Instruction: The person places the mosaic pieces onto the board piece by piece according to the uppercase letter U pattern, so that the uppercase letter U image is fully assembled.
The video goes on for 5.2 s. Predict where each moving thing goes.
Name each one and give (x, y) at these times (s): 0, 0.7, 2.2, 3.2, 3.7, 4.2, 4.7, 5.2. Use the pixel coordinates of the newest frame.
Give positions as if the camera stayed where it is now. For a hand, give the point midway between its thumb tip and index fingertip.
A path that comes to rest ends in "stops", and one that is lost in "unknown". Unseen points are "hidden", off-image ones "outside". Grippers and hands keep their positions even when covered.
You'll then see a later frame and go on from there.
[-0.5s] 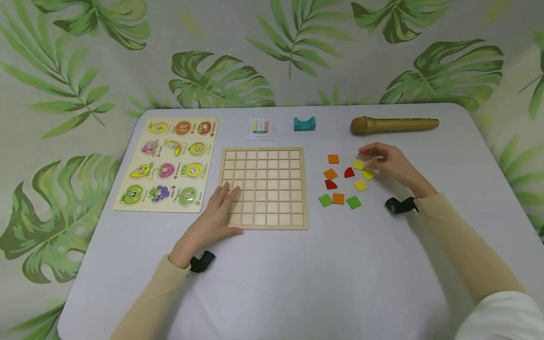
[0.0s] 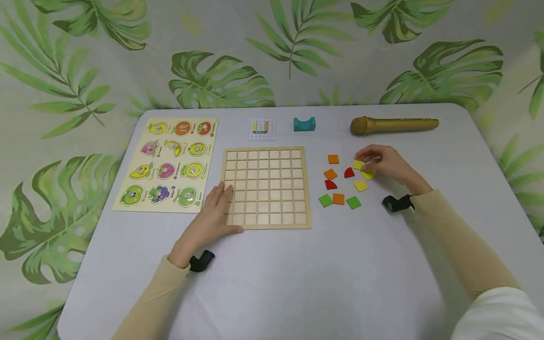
yellow square tile: (359, 164) (358, 165) (244, 163) stops
right hand: (361, 161) (359, 161) (248, 160) (250, 157) (311, 155) (365, 157) (375, 164) (370, 171)

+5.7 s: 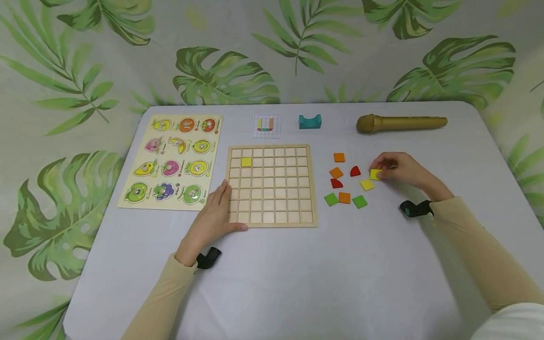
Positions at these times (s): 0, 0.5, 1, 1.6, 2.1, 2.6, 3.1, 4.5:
yellow square tile: (376, 174) (355, 167) (303, 168) (254, 170) (245, 172) stops
right hand: (376, 171) (356, 163) (305, 164) (257, 167) (248, 168) (256, 164) (304, 159) (369, 179)

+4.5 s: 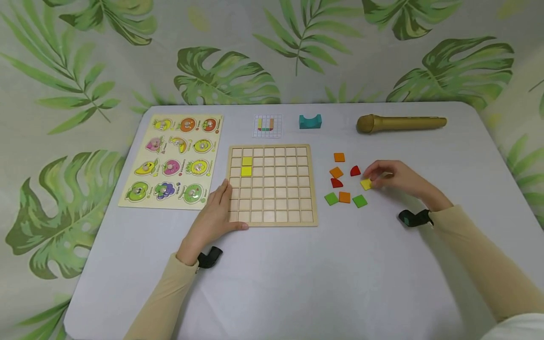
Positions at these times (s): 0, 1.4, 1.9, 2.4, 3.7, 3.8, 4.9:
yellow square tile: (366, 183) (339, 176) (293, 174) (249, 180) stops
right hand: (369, 179) (341, 173) (294, 172) (253, 178) (301, 169) (317, 169) (360, 171)

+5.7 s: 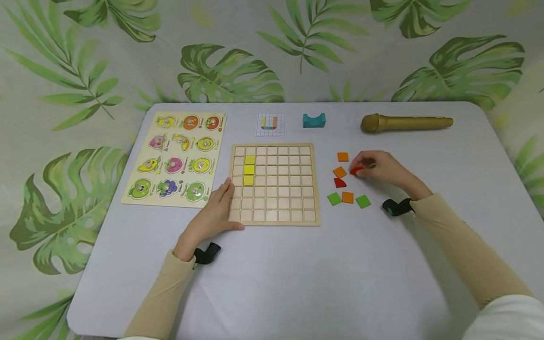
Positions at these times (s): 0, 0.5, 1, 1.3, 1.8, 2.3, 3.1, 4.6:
red quarter-circle tile: (344, 168) (334, 166) (295, 175) (271, 183) (248, 191) stops

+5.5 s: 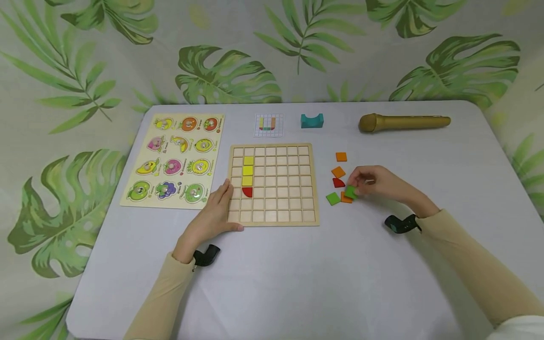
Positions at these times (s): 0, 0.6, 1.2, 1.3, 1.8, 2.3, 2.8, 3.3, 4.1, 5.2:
green square tile: (351, 193) (309, 187) (267, 188) (264, 189) (258, 192) stops
green square tile: (333, 198) (333, 198) (333, 198) (333, 198) (333, 198) (333, 198) (333, 198) (333, 198) (333, 198) (278, 189)
right hand: (353, 188) (311, 182) (269, 184) (266, 185) (261, 188) (278, 184) (328, 178) (342, 184) (336, 195) (281, 185)

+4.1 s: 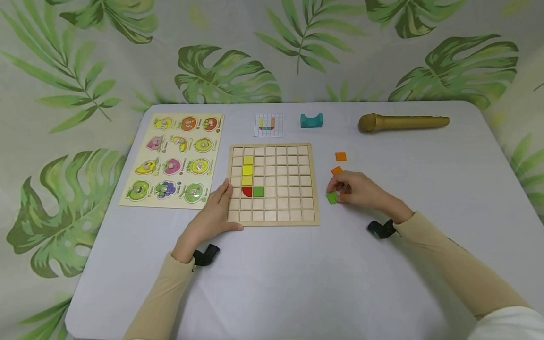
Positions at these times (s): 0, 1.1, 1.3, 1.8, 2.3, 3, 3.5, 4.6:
red quarter-circle tile: (338, 182) (338, 182) (338, 182) (338, 182) (338, 182) (338, 182) (337, 183) (304, 185)
green square tile: (332, 197) (278, 189) (270, 190) stops
right hand: (336, 195) (281, 185) (274, 186) (274, 188) (308, 179) (345, 177) (338, 181) (306, 181)

